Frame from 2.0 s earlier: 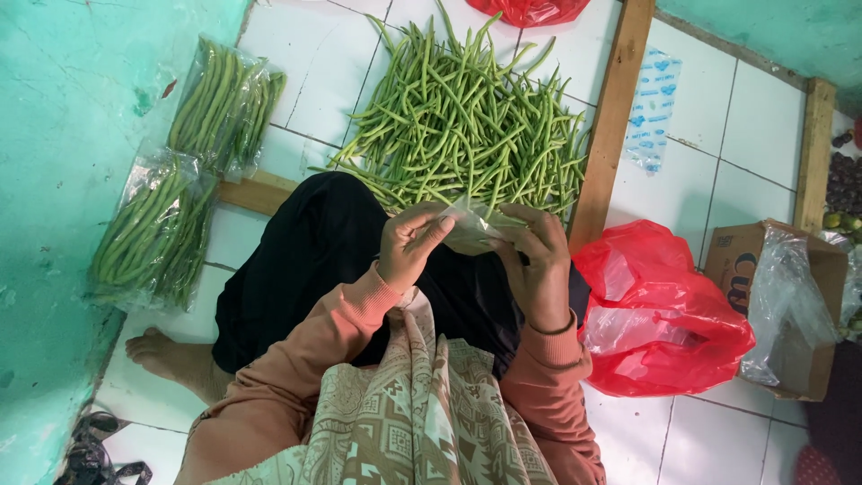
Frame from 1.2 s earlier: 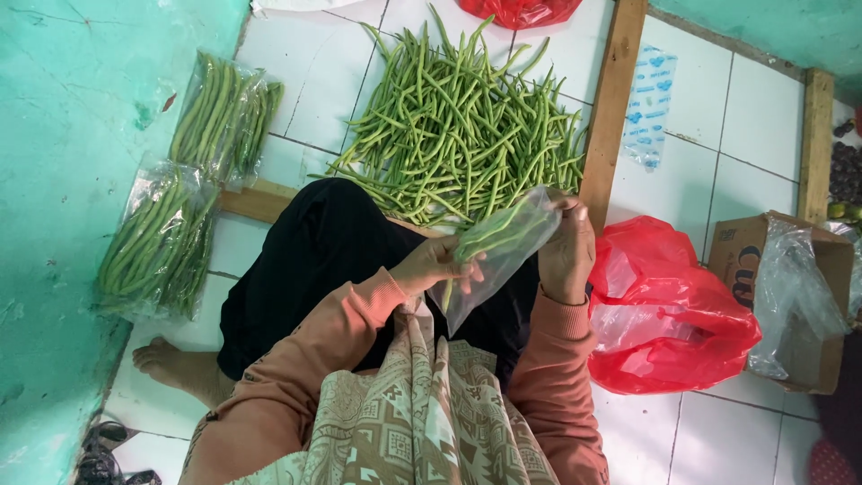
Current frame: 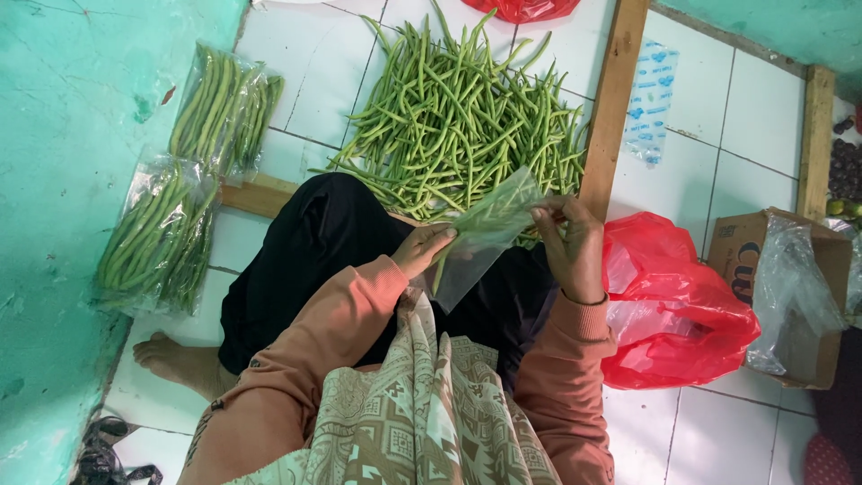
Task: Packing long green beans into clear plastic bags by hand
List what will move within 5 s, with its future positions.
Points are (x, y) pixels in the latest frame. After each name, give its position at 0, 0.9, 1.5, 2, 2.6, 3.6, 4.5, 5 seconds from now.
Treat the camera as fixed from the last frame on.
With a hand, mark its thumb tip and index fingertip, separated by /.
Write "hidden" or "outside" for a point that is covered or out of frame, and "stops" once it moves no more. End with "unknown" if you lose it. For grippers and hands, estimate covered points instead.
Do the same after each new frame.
clear plastic bag of green beans: (488, 229) (476, 228) (481, 231) (467, 237) (473, 230) (447, 183) (451, 180) (469, 200)
long green bean: hidden hidden hidden hidden hidden hidden (546, 213) (621, 213)
left hand: (458, 234)/(468, 241) (457, 236)/(463, 231) (466, 237)/(473, 232) (460, 235)/(471, 234) (461, 235)/(466, 225) (444, 207)/(444, 202) (439, 208)/(437, 200) (445, 220)/(447, 207)
right hand: (535, 206)/(535, 206) (526, 211)/(509, 206) (539, 209)/(535, 192) (496, 219)/(488, 204) (527, 200)/(526, 188) (530, 197)/(533, 189) (549, 207)/(554, 205) (727, 234)/(710, 221)

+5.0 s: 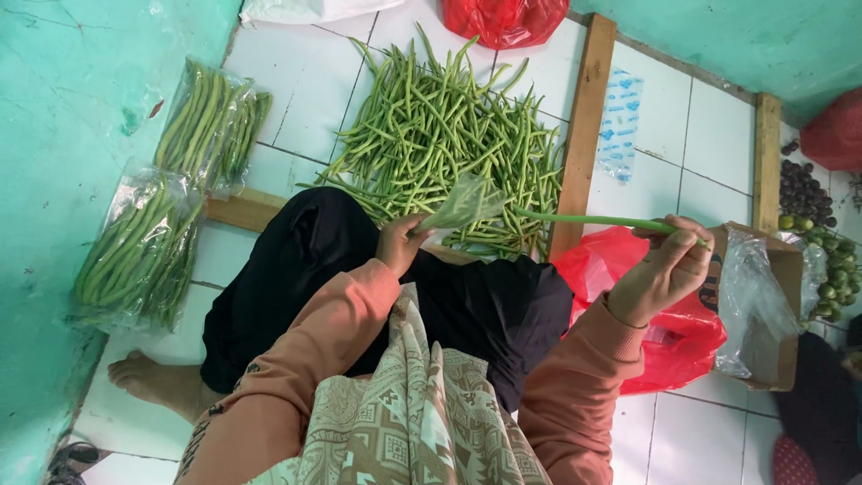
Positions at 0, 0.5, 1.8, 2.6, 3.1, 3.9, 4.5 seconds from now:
clear plastic bag of green beans: (455, 210) (455, 218) (450, 217) (434, 187) (434, 186) (433, 194) (453, 214)
long green bean: (599, 220) (529, 215) (459, 217) hidden hidden hidden hidden
long green bean: hidden hidden hidden hidden hidden (493, 218) (575, 193)
left hand: (433, 229)/(434, 217) (437, 228)/(436, 223) (447, 233)/(447, 218) (423, 213)/(418, 205) (429, 210)/(424, 201) (427, 213)/(423, 205) (436, 226)/(437, 223)
right hand: (693, 236)/(678, 225) (581, 202)/(583, 202) (463, 215)/(478, 217) (509, 197)/(514, 188) (484, 207)/(493, 189) (490, 221)/(497, 215) (542, 201)/(555, 197)

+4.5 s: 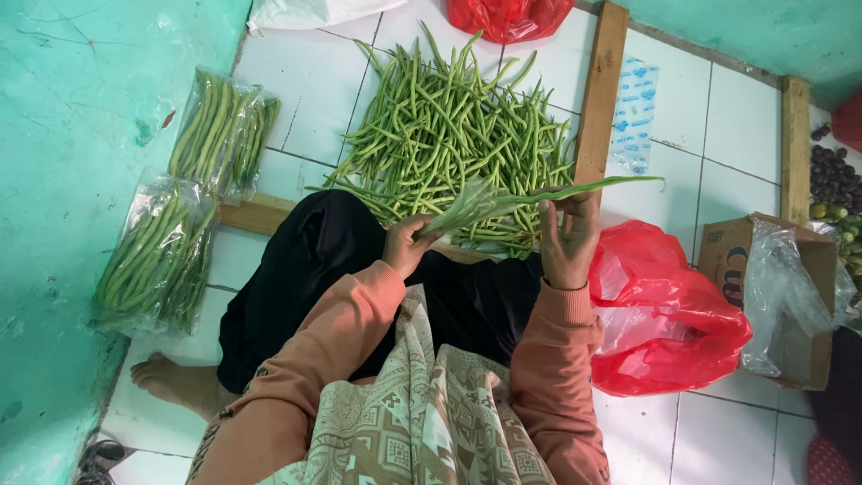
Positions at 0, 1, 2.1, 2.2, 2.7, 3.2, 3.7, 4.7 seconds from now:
clear plastic bag of green beans: (458, 213) (460, 208) (425, 186) (424, 187) (427, 189) (430, 191) (445, 193) (469, 221)
long green bean: (579, 189) (476, 204) hidden hidden hidden hidden hidden hidden
long green bean: hidden hidden hidden hidden (542, 223) (544, 241) (526, 216) (490, 222)
left hand: (442, 226)/(442, 222) (440, 223)/(442, 218) (421, 201)/(419, 198) (421, 200)/(419, 196) (426, 203)/(424, 198) (430, 205)/(427, 200) (430, 214)/(428, 208) (446, 231)/(452, 222)
right hand: (546, 198)/(559, 193) (497, 199)/(498, 198) (478, 234)/(475, 228) (478, 236)/(478, 229) (545, 205)/(553, 197) (553, 216)/(557, 209) (540, 239)/(544, 228) (520, 216)/(517, 215)

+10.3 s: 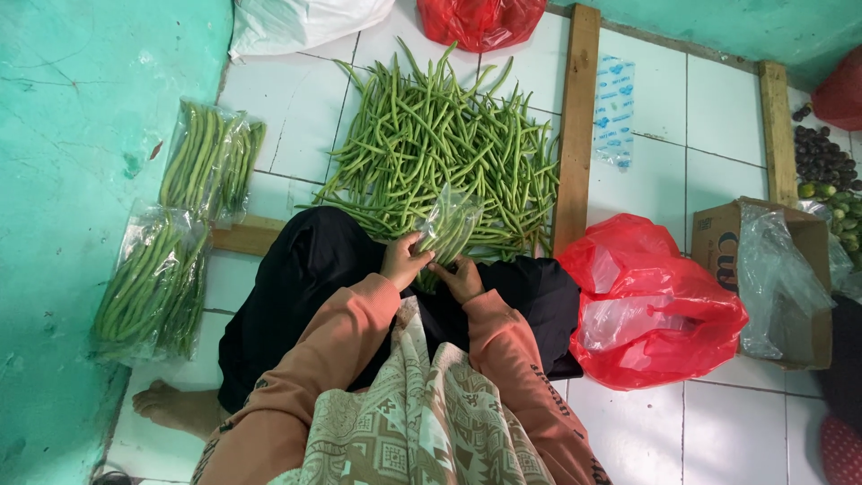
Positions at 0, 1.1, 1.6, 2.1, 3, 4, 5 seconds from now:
clear plastic bag of green beans: (447, 230) (443, 233) (459, 225) (449, 216) (451, 224) (447, 232) (472, 238)
left hand: (430, 254)/(427, 241) (434, 251)/(428, 245) (438, 250)/(426, 217) (461, 265)/(437, 230) (439, 242)/(442, 250) (427, 236)/(426, 237) (448, 258)/(455, 244)
right hand: (423, 260)/(430, 259) (420, 261)/(429, 264) (443, 253)/(450, 254) (436, 259)/(444, 238) (453, 248)/(454, 242) (448, 252)/(453, 245) (448, 258)/(455, 237)

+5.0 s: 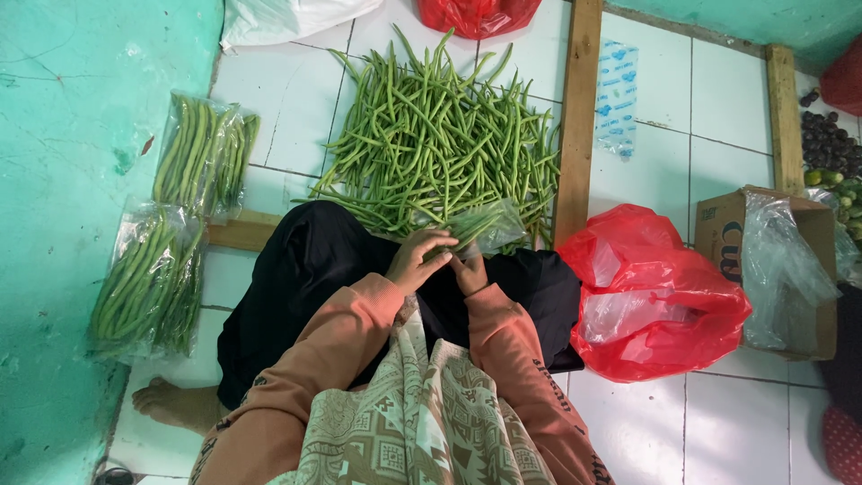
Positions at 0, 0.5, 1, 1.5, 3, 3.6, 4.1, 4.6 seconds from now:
clear plastic bag of green beans: (474, 229) (450, 231) (444, 232) (453, 233) (419, 206) (418, 206) (415, 205) (443, 216)
long green bean: hidden hidden hidden hidden hidden hidden (517, 210) (581, 164)
left hand: (450, 249)/(457, 235) (448, 261)/(438, 250) (451, 258)/(443, 252) (448, 264)/(443, 250) (429, 228)/(418, 226) (429, 227)/(421, 225) (431, 234)/(420, 221) (434, 245)/(426, 231)
right hand: (450, 248)/(456, 227) (455, 239)/(445, 240) (453, 242)/(456, 243) (497, 219)/(500, 216) (469, 230)/(461, 216) (487, 234)/(484, 228) (516, 220)/(520, 210) (557, 174)/(575, 171)

